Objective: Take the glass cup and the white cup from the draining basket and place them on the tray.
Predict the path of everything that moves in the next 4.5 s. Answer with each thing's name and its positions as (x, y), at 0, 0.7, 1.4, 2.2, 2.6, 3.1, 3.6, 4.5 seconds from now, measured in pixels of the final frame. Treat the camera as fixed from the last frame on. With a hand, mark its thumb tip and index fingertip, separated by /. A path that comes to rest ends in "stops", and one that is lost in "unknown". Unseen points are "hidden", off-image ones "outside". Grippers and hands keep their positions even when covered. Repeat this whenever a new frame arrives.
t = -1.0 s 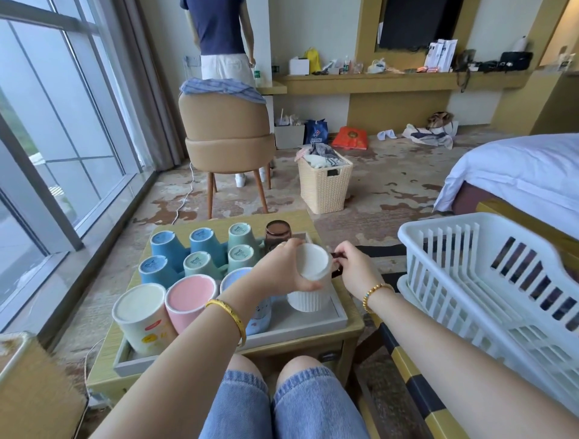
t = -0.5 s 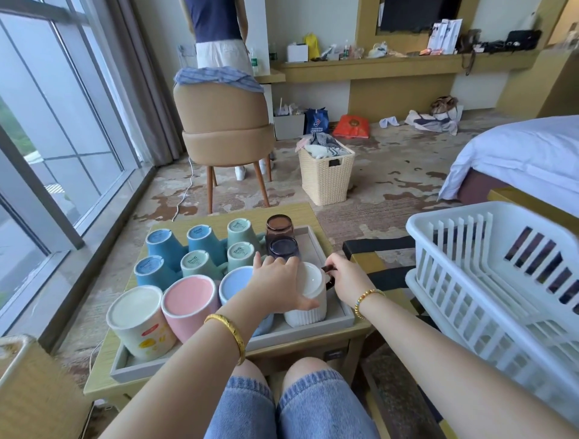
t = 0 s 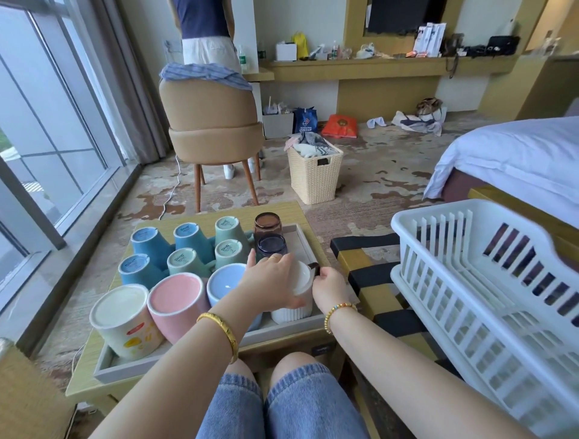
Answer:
white ribbed cup with dark handle: (293, 291) (285, 294) (275, 296) (268, 296) (268, 296) (268, 296) (268, 296) (273, 300)
left hand: (308, 300)/(293, 258) (294, 291)/(270, 244) (246, 306)/(233, 252) (185, 252)/(179, 240) (188, 254)/(180, 255) (192, 297)/(182, 263) (199, 304)/(184, 263) (178, 299)/(156, 287)
right hand: (321, 276)/(319, 267) (296, 258)/(292, 265) (263, 291)/(281, 250) (217, 255)/(236, 252) (218, 256)/(236, 254) (211, 270)/(237, 257) (210, 304)/(235, 251) (272, 281)/(294, 253)

